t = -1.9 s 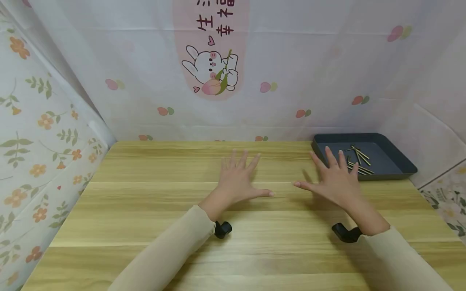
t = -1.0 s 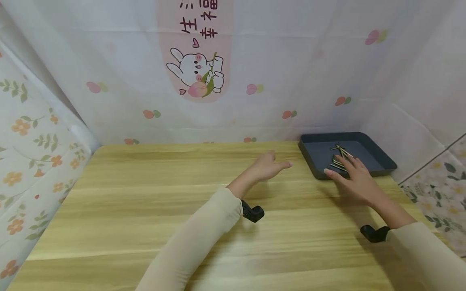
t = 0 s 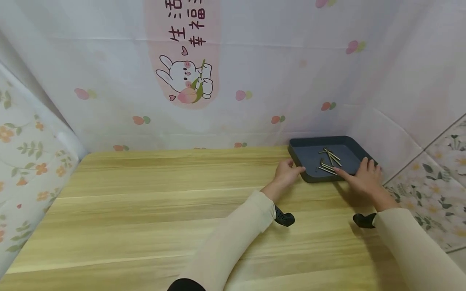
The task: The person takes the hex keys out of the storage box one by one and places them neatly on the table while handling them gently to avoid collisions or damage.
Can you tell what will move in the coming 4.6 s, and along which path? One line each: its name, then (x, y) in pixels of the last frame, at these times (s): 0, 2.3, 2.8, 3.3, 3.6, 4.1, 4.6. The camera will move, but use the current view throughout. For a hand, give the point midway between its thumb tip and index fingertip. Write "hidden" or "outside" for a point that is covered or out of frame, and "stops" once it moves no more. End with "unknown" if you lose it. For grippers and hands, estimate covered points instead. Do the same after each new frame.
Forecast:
dark blue-gray storage tray: (333, 158) (321, 165) (316, 166) (301, 167) (290, 166) (272, 167) (247, 167)
left hand: (302, 163) (285, 160) (279, 160) (263, 161) (251, 162) (233, 163) (208, 165)
right hand: (356, 163) (370, 165) unknown

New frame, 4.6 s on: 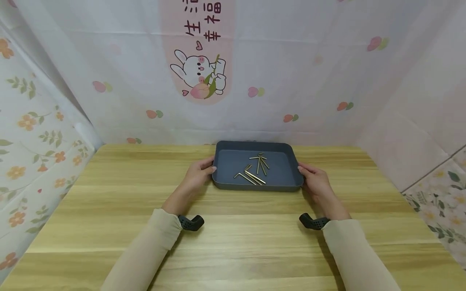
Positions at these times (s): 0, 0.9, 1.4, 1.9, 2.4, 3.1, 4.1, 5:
dark blue-gray storage tray: (257, 166) (237, 163) (237, 163) (238, 163) (238, 163) (237, 163) (238, 175) (238, 176)
left hand: (217, 162) (199, 159) (199, 159) (195, 153) (215, 149) (199, 150) (198, 162) (200, 157)
right hand: (301, 164) (283, 162) (282, 162) (283, 161) (282, 162) (282, 162) (284, 172) (283, 166)

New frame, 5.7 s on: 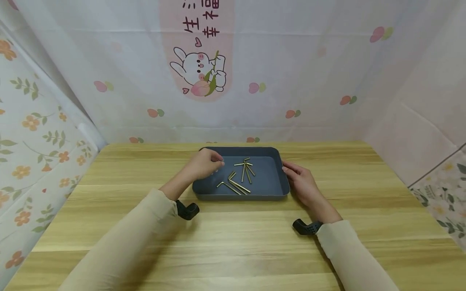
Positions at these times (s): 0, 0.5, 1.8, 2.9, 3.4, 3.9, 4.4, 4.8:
brass L-shaped hex key: (248, 174) (248, 174) (250, 169) (248, 166) (241, 165) (229, 164) (212, 165) (201, 165)
left hand: (226, 162) (237, 166) (248, 169) (249, 165) (244, 160) (236, 160) (218, 162) (205, 161)

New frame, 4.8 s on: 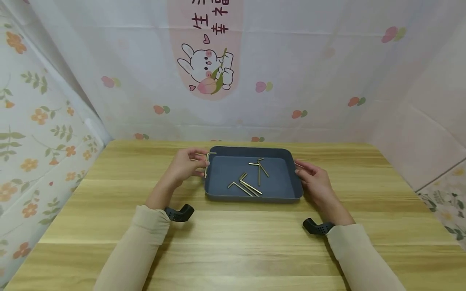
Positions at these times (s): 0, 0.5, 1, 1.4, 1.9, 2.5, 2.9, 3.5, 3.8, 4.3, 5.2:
brass L-shaped hex key: (207, 163) (198, 167) (199, 171) (200, 172) (199, 173) (199, 173) (199, 173) (204, 173) stops
left hand: (210, 159) (200, 162) (202, 167) (202, 168) (201, 168) (200, 169) (200, 167) (223, 158) (242, 161) (253, 165) (258, 163)

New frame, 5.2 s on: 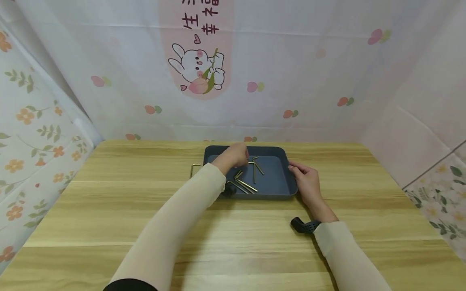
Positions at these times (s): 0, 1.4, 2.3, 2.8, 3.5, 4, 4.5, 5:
brass L-shaped hex key: (254, 171) (249, 171) (249, 171) (250, 170) (247, 164) (245, 158) (234, 160) (221, 157)
left hand: (250, 163) (256, 161) (258, 162) (261, 164) unknown

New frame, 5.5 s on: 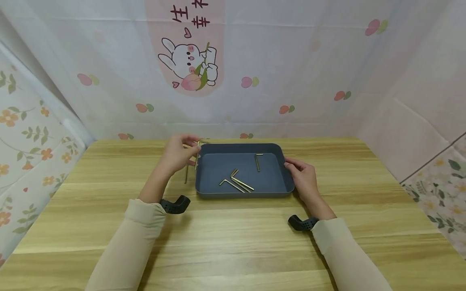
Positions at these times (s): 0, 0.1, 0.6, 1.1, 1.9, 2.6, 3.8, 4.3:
brass L-shaped hex key: (197, 154) (195, 155) (189, 159) (184, 161) (182, 169) stops
left hand: (203, 145) (200, 146) (194, 149) (189, 151) (186, 159) (186, 162) (184, 162) (190, 152)

